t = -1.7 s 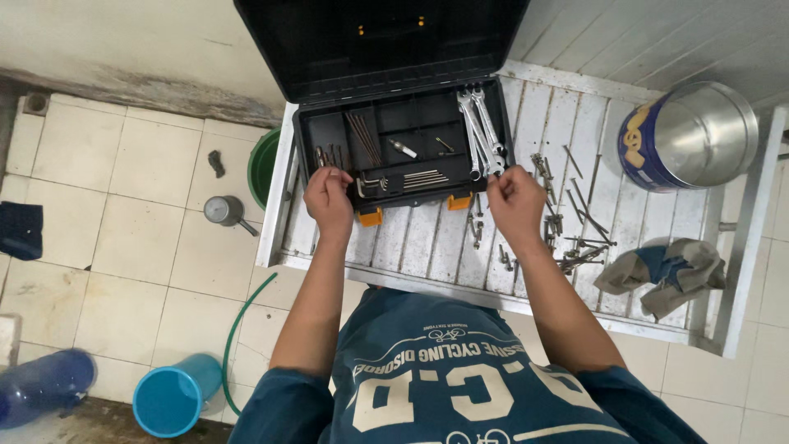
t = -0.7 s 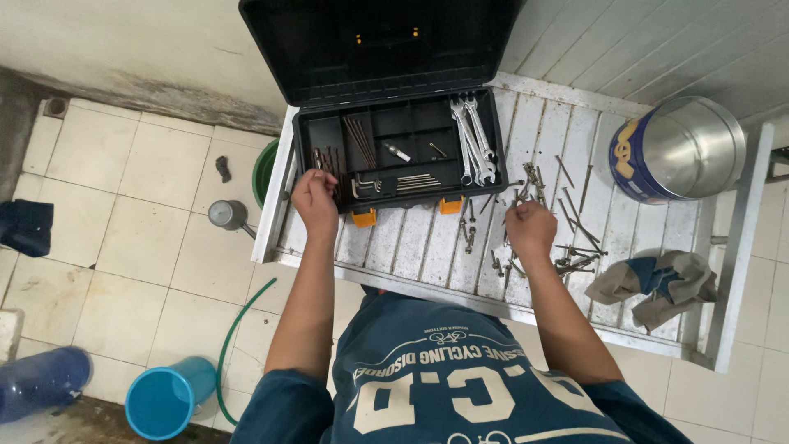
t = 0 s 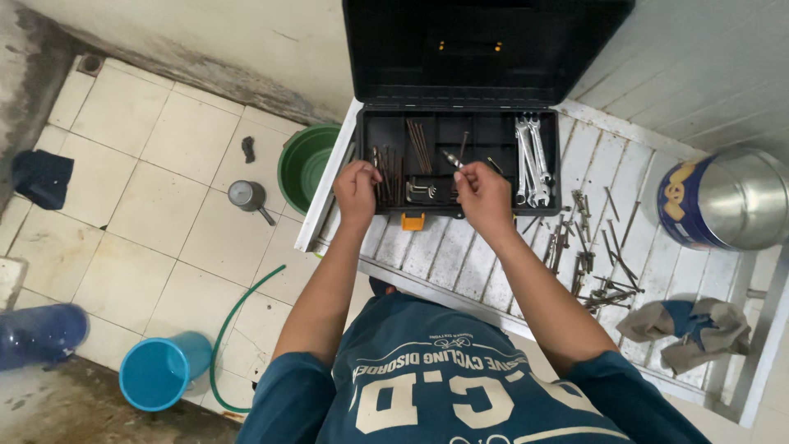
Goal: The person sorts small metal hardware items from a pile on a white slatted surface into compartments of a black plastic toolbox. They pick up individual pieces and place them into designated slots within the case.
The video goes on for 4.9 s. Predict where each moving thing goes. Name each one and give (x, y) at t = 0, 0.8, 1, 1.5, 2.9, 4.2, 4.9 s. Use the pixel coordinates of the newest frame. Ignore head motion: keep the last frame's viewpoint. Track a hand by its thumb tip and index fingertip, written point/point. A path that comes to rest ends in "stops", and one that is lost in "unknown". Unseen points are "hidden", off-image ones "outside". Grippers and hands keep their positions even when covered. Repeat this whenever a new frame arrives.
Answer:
long rusty nail: (462, 150) (421, 142) hidden hidden hidden hidden hidden
long rusty nail: hidden hidden hidden hidden (496, 155) (424, 140) hidden
left hand: (365, 168)/(375, 177) (372, 172)/(380, 178) (373, 172)/(381, 177) (376, 168)/(381, 176) (373, 170)/(378, 183) (372, 162)/(389, 172) (381, 163)/(391, 166)
right hand: (457, 173)/(461, 175) (427, 153)/(434, 158) (467, 173)/(476, 181) (568, 214)/(567, 217) (491, 172)/(494, 173) (446, 168)/(460, 181) (592, 229)/(591, 229)

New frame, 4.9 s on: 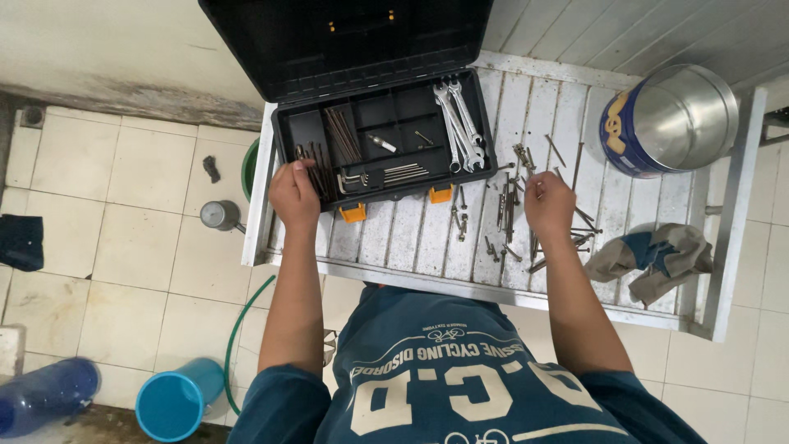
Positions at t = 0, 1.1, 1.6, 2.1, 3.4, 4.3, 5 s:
long rusty nail: hidden (481, 182) (361, 119) (332, 123) hidden hidden hidden
long rusty nail: hidden hidden hidden hidden hidden (495, 184) (443, 148)
right hand: (531, 183)/(531, 184) (481, 180)/(482, 176) (362, 144)/(366, 139) (338, 142)/(343, 142) (507, 198)/(508, 197) (498, 192)/(502, 194) (442, 159)/(448, 159)

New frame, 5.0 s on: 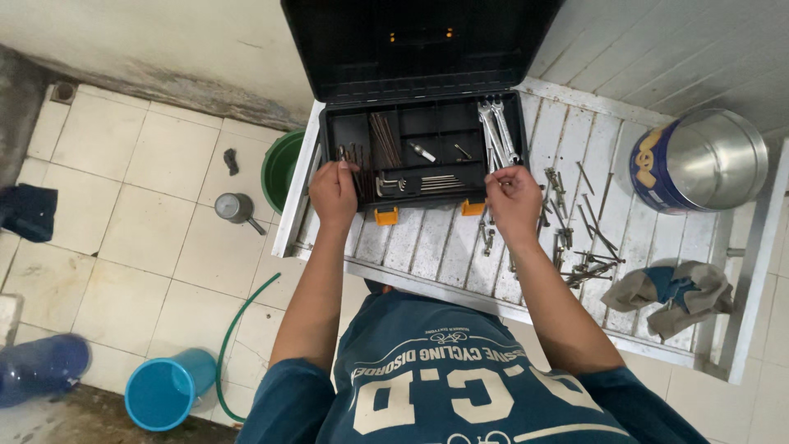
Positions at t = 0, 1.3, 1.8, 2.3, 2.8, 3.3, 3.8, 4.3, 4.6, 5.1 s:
long rusty nail: (492, 166) (389, 138) hidden hidden hidden hidden hidden hidden hidden hidden
long rusty nail: (589, 211) (589, 211) (589, 211) (589, 211) (610, 213) (498, 158) (384, 131) (387, 128) (390, 136) hidden
left hand: (342, 163)/(353, 169) (348, 165)/(356, 172) (364, 161)/(377, 166) (388, 166)/(396, 182) (392, 169)/(397, 185) (342, 163)/(348, 183) (342, 168)/(348, 181) (347, 169)/(351, 181) (349, 168)/(351, 180) (377, 160)/(382, 179)
right hand: (488, 177)/(494, 178) (403, 166)/(409, 165) (545, 201)/(549, 205) (606, 221)/(609, 221) (605, 209)/(607, 210) (496, 174)/(499, 173) (389, 148)/(394, 151) (388, 148)/(395, 152) (403, 153)/(410, 157) (539, 188)/(542, 190)

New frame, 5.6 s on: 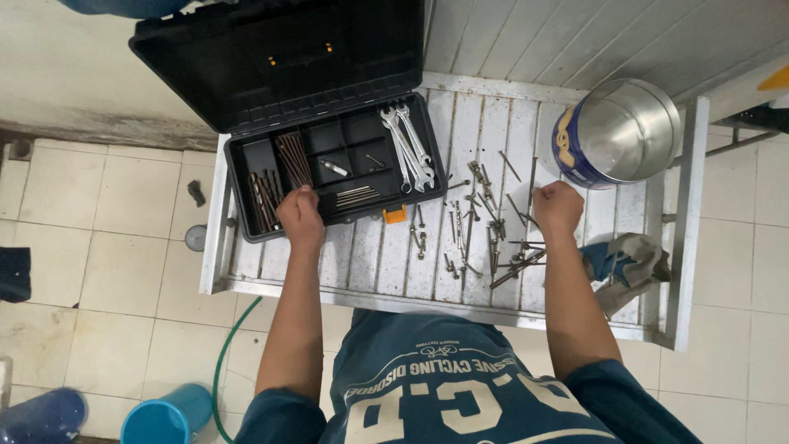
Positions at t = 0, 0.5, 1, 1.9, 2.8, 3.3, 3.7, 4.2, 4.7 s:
long rusty nail: (533, 179) (532, 172) (468, 161) (279, 153) hidden hidden hidden hidden hidden
long rusty nail: (517, 210) (517, 210) (517, 210) (517, 210) (517, 210) (517, 210) (509, 204) (455, 187) (294, 174)
left hand: (305, 188)/(314, 202) (306, 187)/(316, 202) (279, 185)/(292, 205) (229, 205)/(242, 220) (256, 198)/(268, 215) (310, 192)/(318, 208) (313, 191)/(320, 210) (272, 191)/(283, 213) (222, 205)/(235, 221)
right hand: (538, 189)/(544, 192) (532, 186)/(536, 188) (469, 187)/(472, 185) (276, 174)/(280, 176) (410, 198)/(415, 201) (516, 215)/(518, 214) (515, 213)/(517, 212) (456, 196)/(454, 197) (293, 190)/(296, 185)

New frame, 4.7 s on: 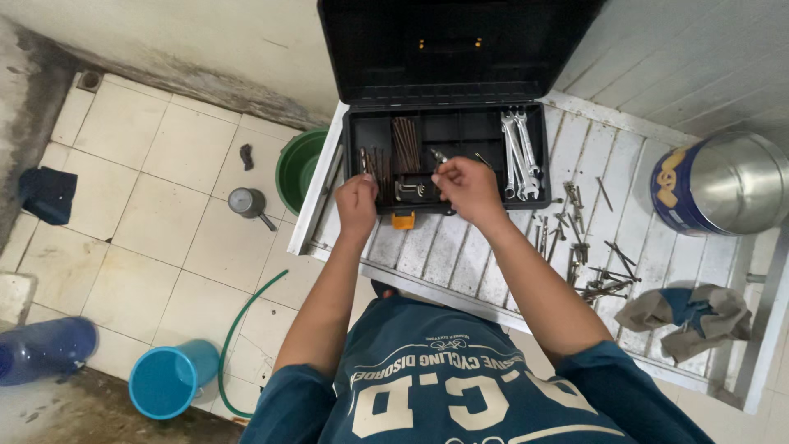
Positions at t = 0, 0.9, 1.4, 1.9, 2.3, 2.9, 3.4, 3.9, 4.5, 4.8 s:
long rusty nail: (436, 164) (415, 142) hidden hidden hidden hidden hidden hidden hidden hidden
long rusty nail: (604, 194) (604, 194) (604, 194) (604, 194) (611, 204) (604, 193) (522, 182) (422, 160) (412, 139) (411, 144)
left hand: (366, 178)/(370, 196) (376, 182)/(379, 197) (436, 180)/(435, 201) (465, 181)/(464, 199) (465, 183)/(464, 200) (468, 181)/(465, 198) (400, 169)/(410, 190) (369, 177)/(372, 181) (373, 178)/(376, 181) (374, 177)/(378, 180)
right hand: (436, 179)/(439, 175) (424, 159)/(427, 159) (547, 202)/(551, 201) (610, 212)/(612, 212) (626, 213)/(632, 213) (610, 207)/(613, 207) (523, 200)/(529, 195) (420, 170)/(424, 168) (412, 159)/(414, 164) (425, 174)/(426, 174)

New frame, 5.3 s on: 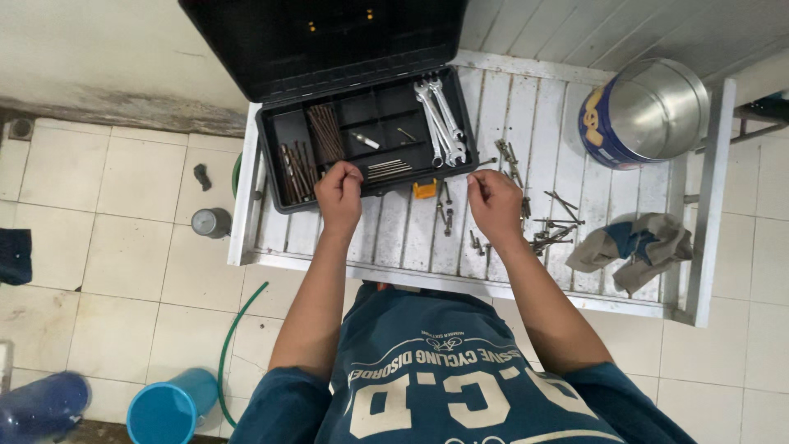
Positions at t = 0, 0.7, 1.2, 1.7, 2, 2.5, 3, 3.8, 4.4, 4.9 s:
long rusty nail: hidden hidden (535, 193) (540, 177) (503, 157) (381, 154) (318, 133) hidden hidden hidden
left hand: (350, 174)/(357, 179) (365, 171)/(373, 174) (365, 171)/(373, 173) (361, 168)/(370, 171) (354, 167)/(362, 169) (284, 166)/(294, 170) (287, 176)/(294, 179) (288, 173)/(293, 176) (336, 172)/(343, 176) (361, 175)/(369, 177)
right hand: (470, 177)/(473, 178) (561, 198)/(561, 197) (534, 196)/(538, 197) (539, 181)/(539, 176) (512, 165)/(507, 157) (388, 160)/(384, 150) (320, 142)/(323, 138) (353, 167)/(351, 163) (513, 184)/(512, 181) (518, 220)/(525, 221)

